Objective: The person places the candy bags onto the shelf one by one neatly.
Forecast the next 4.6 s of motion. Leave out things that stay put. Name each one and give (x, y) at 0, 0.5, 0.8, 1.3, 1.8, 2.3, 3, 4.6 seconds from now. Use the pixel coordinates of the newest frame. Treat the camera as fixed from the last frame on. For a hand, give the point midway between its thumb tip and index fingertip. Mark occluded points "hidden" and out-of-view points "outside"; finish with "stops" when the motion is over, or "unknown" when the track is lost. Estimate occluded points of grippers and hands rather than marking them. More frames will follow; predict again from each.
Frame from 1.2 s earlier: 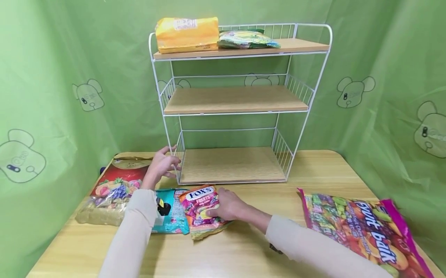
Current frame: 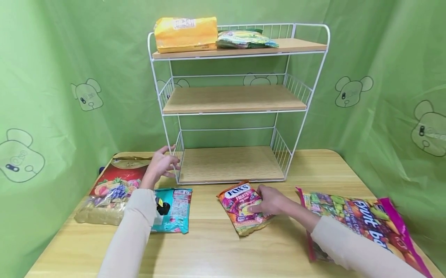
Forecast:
orange and pink Fox's candy bag: (245, 208) (245, 208) (245, 208) (245, 208) (246, 206) (245, 207) (245, 206) (257, 169)
right hand: (263, 202) (266, 202) (266, 205) (265, 201) (264, 197) (265, 195) (265, 195) (279, 156)

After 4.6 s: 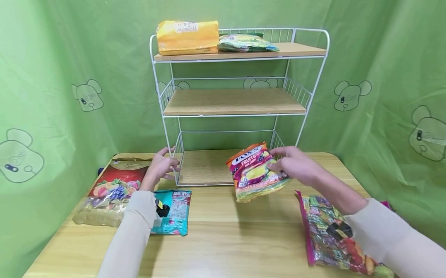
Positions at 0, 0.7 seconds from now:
orange and pink Fox's candy bag: (256, 171) (279, 111)
right hand: (279, 158) (303, 97)

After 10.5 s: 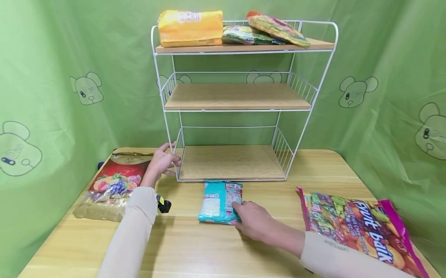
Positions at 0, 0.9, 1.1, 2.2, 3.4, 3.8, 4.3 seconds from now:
teal Fox's candy bag: (221, 202) (222, 202) (223, 203) (223, 200) (242, 200) (243, 203) (243, 205)
right hand: (243, 215) (234, 213) (234, 212) (238, 205) (263, 179) (266, 181) (274, 185)

